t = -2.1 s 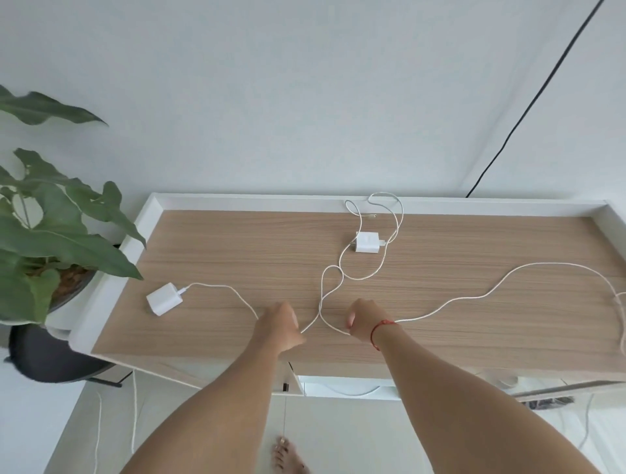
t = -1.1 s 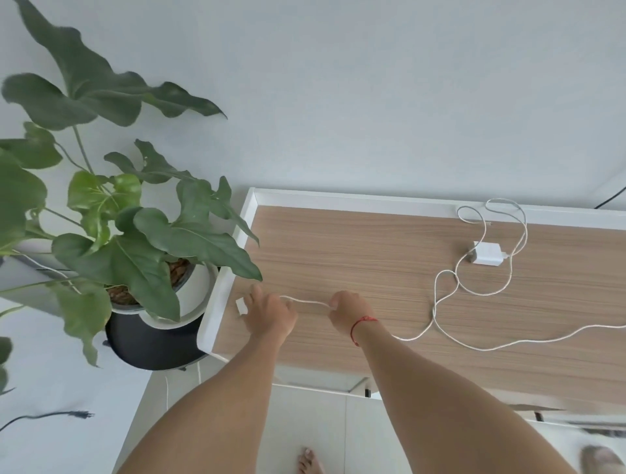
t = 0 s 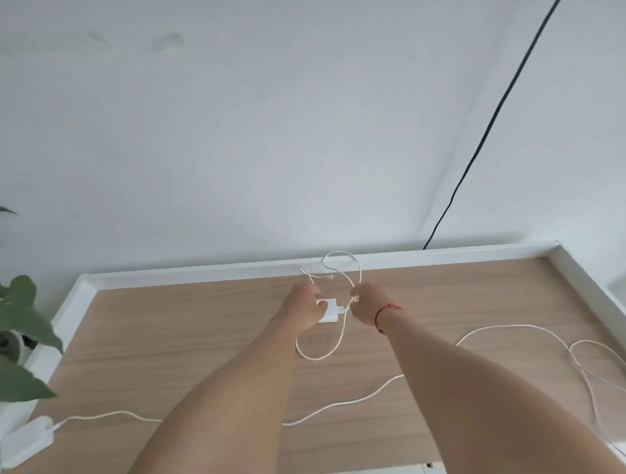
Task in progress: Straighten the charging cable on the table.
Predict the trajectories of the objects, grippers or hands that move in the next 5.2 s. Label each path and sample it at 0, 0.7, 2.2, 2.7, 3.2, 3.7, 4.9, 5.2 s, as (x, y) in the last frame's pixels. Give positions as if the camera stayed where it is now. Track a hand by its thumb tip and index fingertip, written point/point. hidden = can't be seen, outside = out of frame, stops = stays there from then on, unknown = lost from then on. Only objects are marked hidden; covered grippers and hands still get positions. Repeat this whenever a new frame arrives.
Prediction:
white charger with shorter cable: (328, 311) (340, 305) (177, 305) (117, 326) (104, 322) (85, 333) (99, 322) (118, 314)
left hand: (322, 303)/(325, 302) (351, 317)/(343, 297) (187, 311)/(178, 293) (121, 332)/(126, 320) (156, 302)/(166, 298) (134, 319)/(145, 313) (250, 280)/(262, 251) (261, 286)/(266, 290)
right hand: (358, 302)/(352, 295) (351, 292)/(357, 311) (232, 287)/(242, 296) (177, 300)/(188, 304) (172, 292)/(180, 307) (236, 283)/(249, 295) (279, 288)/(280, 291) (313, 288)/(315, 284)

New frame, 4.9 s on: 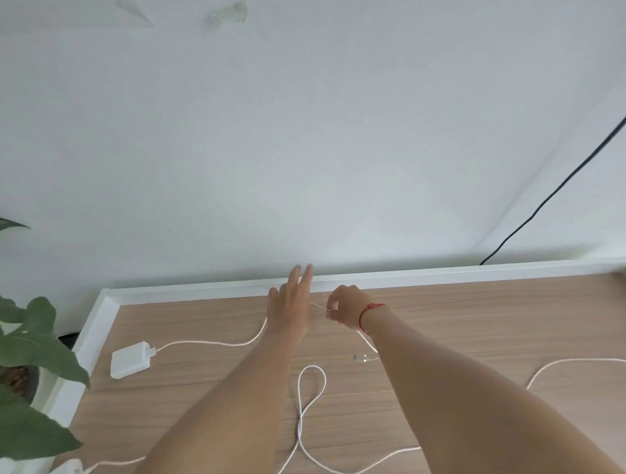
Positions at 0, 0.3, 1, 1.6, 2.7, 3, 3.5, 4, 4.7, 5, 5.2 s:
white charger with long cable: (68, 468) (68, 468) (68, 468) (68, 468) (68, 468) (68, 468) (68, 468) (68, 468) (68, 468) outside outside
white charger with shorter cable: (131, 360) (123, 359) (131, 358) (145, 353) (355, 323) (360, 316) (346, 325) (153, 351) stops
left hand: (295, 303)/(307, 268) (308, 309)/(311, 311) (402, 332)/(389, 302) (405, 303)/(396, 308) (481, 291)/(481, 304) (484, 295)/(488, 301) (499, 300)/(492, 300) (457, 328)/(432, 318) outside outside outside
right hand: (328, 312)/(329, 315) (367, 312)/(369, 308) (437, 293)/(429, 291) (489, 267)/(515, 284) (547, 273)/(538, 280) (573, 287)/(555, 285) (586, 296)/(569, 297) (507, 324)/(497, 315) (221, 456)/(230, 421) (148, 469)/(157, 432) outside/(136, 440)

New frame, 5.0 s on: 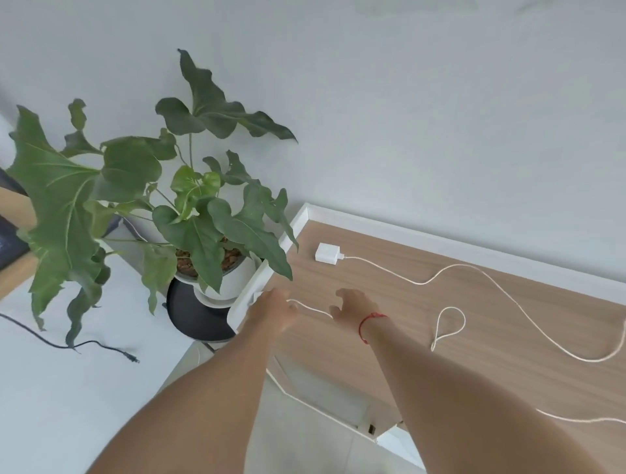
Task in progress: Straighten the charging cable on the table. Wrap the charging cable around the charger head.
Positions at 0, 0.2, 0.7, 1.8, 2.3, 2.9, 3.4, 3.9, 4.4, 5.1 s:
white charger with long cable: (256, 299) (261, 302) (265, 305) (443, 263) (473, 271) (485, 267) (490, 269) (487, 258) (471, 265) (484, 254)
left hand: (292, 302)/(287, 289) (279, 308)/(277, 303) (274, 310)/(279, 301) (462, 241)/(439, 255) (482, 251)/(467, 262) (483, 269)/(495, 265) (487, 271)/(502, 267) (487, 266)/(494, 256) (469, 266)/(474, 258) (488, 249)/(482, 249)
right hand: (335, 307)/(337, 294) (319, 316)/(318, 296) (317, 317)/(317, 315) (465, 236)/(460, 243) (491, 254)/(479, 266) (502, 255)/(491, 262) (505, 252)/(495, 260) (502, 268)/(495, 276) (469, 286)/(461, 293) (486, 249)/(488, 259)

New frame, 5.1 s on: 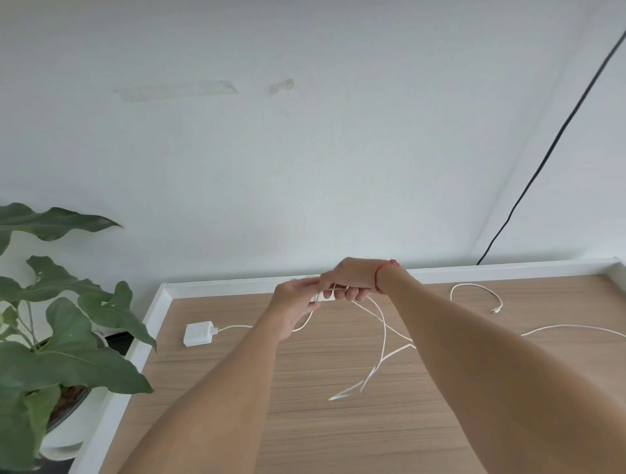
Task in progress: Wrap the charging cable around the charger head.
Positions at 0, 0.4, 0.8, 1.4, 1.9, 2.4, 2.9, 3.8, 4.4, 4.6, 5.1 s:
white charger with long cable: (325, 292) (317, 278) (309, 275) (306, 260) (317, 276) (313, 281) (315, 271) (278, 222) (297, 244) stops
left hand: (328, 286)/(325, 285) (315, 268)/(317, 275) (309, 267)/(310, 269) (302, 250)/(308, 253) (316, 266)/(321, 275) (315, 273)/(316, 278) (314, 257)/(319, 265) (268, 211)/(274, 215) (289, 232)/(296, 236) (285, 235)/(292, 239) (290, 236)/(296, 237)
right hand: (323, 290)/(327, 298) (310, 244)/(321, 257) (299, 245)/(320, 252) (306, 239)/(317, 249) (314, 293)/(313, 302) (311, 280)/(317, 292) (301, 237)/(315, 259) (329, 305)/(338, 325) (310, 267)/(294, 277) (335, 235)/(317, 262) (309, 277)/(306, 284)

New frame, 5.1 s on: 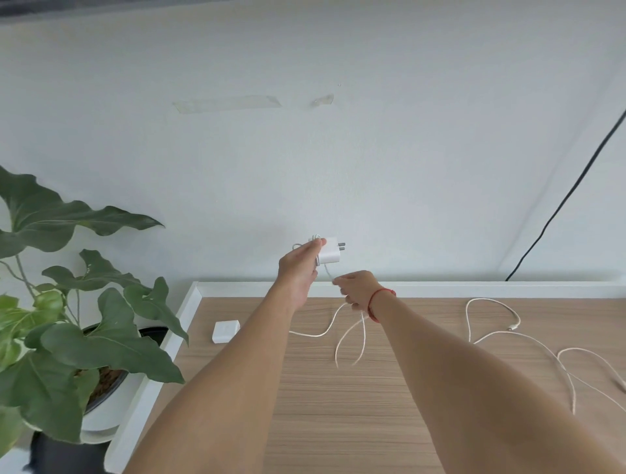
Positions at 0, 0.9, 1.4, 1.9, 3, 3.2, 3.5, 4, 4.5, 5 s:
white charger with long cable: (328, 251) (332, 273) (324, 267) (313, 275) (321, 268) (321, 267) (320, 252) (316, 260) (321, 271) (320, 271)
left hand: (323, 241)/(327, 242) (333, 260)/(333, 265) (318, 256)/(324, 257) (312, 265)/(315, 268) (318, 258)/(323, 262) (315, 257)/(322, 259) (315, 242)/(321, 243) (317, 251)/(314, 251) (322, 258)/(321, 266) (322, 257)/(323, 264)
right hand: (337, 282)/(333, 289) (337, 239)/(336, 233) (331, 256)/(333, 258) (319, 297)/(320, 303) (326, 238)/(336, 259) (326, 247)/(336, 260) (326, 265)/(324, 270) (310, 287)/(311, 290) (321, 248)/(326, 267) (310, 240)/(316, 255)

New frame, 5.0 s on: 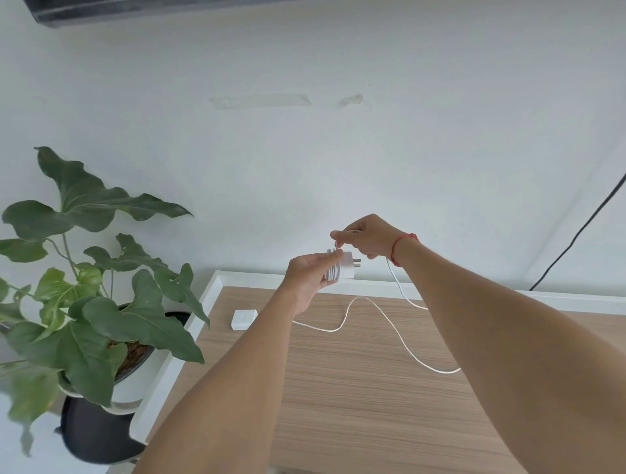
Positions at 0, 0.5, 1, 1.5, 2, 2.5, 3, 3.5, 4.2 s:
white charger with long cable: (339, 266) (336, 240) (337, 252) (321, 259) (329, 263) (327, 235) (317, 257) (315, 250) (325, 256)
left hand: (343, 253)/(342, 260) (331, 231)/(335, 236) (335, 243)/(335, 248) (329, 250)/(328, 260) (334, 256)/(331, 261) (323, 226)/(327, 228) (318, 245)/(315, 251) (324, 240)/(321, 246) (333, 249)/(328, 250)
right hand: (332, 235)/(337, 250) (343, 219)/(347, 239) (342, 273)/(335, 281) (334, 257)/(333, 273) (337, 234)/(329, 245) (338, 232)/(338, 236) (317, 284)/(318, 289) (331, 248)/(330, 265) (319, 231)/(323, 245)

